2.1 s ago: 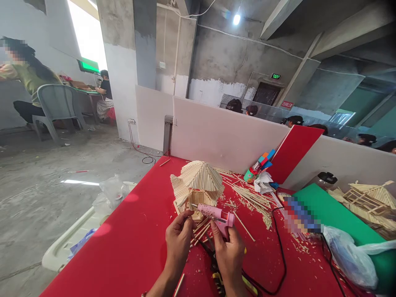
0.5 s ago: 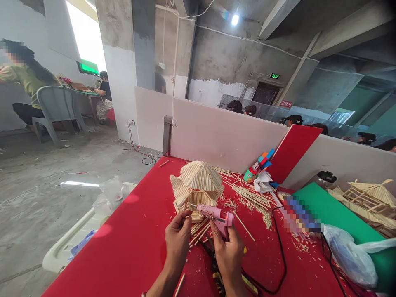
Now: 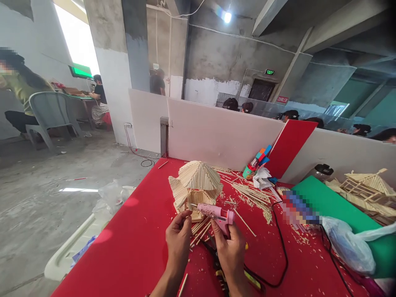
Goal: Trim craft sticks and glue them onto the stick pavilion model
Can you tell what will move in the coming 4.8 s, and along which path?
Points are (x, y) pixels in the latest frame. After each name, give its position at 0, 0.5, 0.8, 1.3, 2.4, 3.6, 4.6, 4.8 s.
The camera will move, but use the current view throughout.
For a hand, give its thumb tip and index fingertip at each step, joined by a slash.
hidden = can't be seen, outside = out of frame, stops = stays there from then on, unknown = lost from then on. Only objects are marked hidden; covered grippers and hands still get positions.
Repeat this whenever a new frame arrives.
pink hot glue gun: (218, 214) (218, 214) (222, 209) (222, 209) (224, 208) (225, 208) (224, 205) (225, 205)
thin short craft stick: (188, 211) (187, 206) (189, 205) (188, 203) (188, 203) (181, 202) (188, 206) (188, 206)
left hand: (192, 214)/(191, 213) (192, 215)/(190, 210) (196, 213)/(193, 207) (194, 211)/(191, 204) (194, 211)/(191, 204) (188, 212)/(177, 201) (196, 215)/(192, 209) (197, 215)/(193, 209)
right hand: (214, 222)/(216, 220) (218, 220)/(218, 216) (223, 215)/(222, 210) (223, 213)/(221, 211) (222, 212)/(223, 212) (223, 215)/(224, 211) (224, 212)/(224, 210) (224, 211)/(224, 211)

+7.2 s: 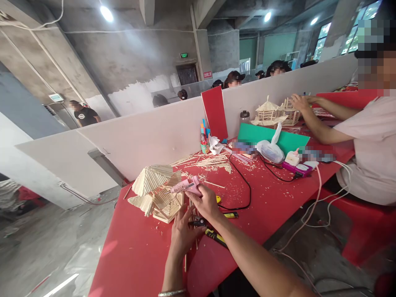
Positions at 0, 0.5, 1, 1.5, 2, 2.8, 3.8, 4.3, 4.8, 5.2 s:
pink hot glue gun: (187, 186) (187, 188) (199, 182) (196, 184) (205, 176) (223, 172) (225, 178) stops
short wooden craft stick: (186, 262) (186, 262) (186, 262) (186, 262) (186, 262) (186, 262) (186, 262) (186, 262) (186, 262) (183, 248)
black and yellow cutting pliers: (212, 229) (215, 227) (222, 205) (218, 201) (220, 201) (223, 203) stops
left hand: (202, 225)/(195, 206) (207, 229)/(203, 212) (216, 210)/(210, 198) (212, 209)/(210, 199) (209, 207)/(208, 199) (201, 210)/(203, 200) (188, 215)/(192, 217) (182, 216)/(185, 215) (183, 212)/(185, 215) (181, 265)/(181, 266)
right hand: (187, 191)/(190, 191) (187, 192)/(191, 195) (199, 186)/(202, 186) (195, 190)/(199, 189) (204, 181)/(207, 175) (224, 174)/(227, 176) (193, 207)/(190, 209) (196, 191)/(193, 191) (190, 196)/(189, 198) (189, 200)/(188, 201)

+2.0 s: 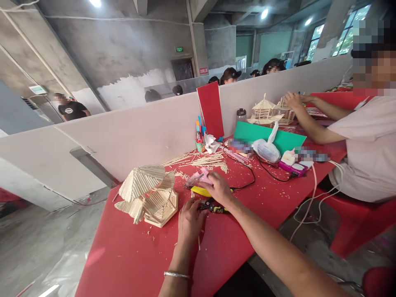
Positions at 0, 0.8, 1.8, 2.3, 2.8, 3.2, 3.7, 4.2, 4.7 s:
pink hot glue gun: (199, 177) (218, 173) (222, 179) stops
short wooden craft stick: (178, 273) (178, 273) (178, 273) (178, 273) (178, 273) (176, 258) (173, 239) (171, 221) (169, 220)
short wooden craft stick: hidden hidden hidden (183, 209) (183, 207) (182, 210) (180, 218) stops
left hand: (203, 210)/(202, 202) (195, 213)/(198, 203) (182, 219)/(185, 221) (175, 220)/(178, 219) (176, 217)/(178, 220) (173, 276)/(173, 277) (174, 256)/(177, 263) (175, 221)/(176, 220) (171, 222)/(172, 221)
right hand: (199, 183)/(202, 176) (219, 175)/(223, 176) (187, 211)/(184, 213) (190, 193)/(187, 194) (184, 200)/(183, 201) (182, 204)/(181, 205) (179, 212)/(178, 214) (179, 210)/(178, 213) (182, 220)/(178, 221)

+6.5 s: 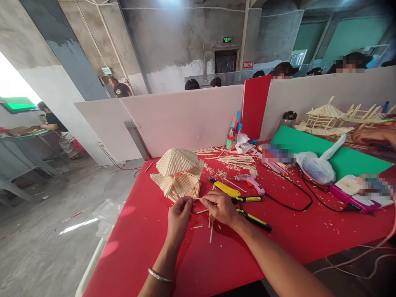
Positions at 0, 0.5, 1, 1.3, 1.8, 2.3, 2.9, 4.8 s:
short wooden craft stick: (194, 199) (196, 200) (195, 201) (189, 201) (178, 199) (175, 191) (174, 188) (201, 201)
short wooden craft stick: (198, 199) (199, 200) (198, 213) (198, 213) (198, 213) (198, 213) (198, 213) hidden
left hand: (195, 198)/(195, 203) (199, 200)/(199, 200) (197, 200)/(195, 203) (192, 198)/(189, 203) (181, 201)/(179, 204) (179, 193)/(178, 200) (179, 191)/(178, 197) (204, 204)/(204, 206)
right hand: (201, 199)/(199, 204) (198, 203)/(200, 209) (195, 208)/(196, 208) (197, 206)/(193, 205) (198, 204)/(196, 206) (198, 205)/(196, 206) (198, 205)/(196, 205) (216, 226)/(212, 226)

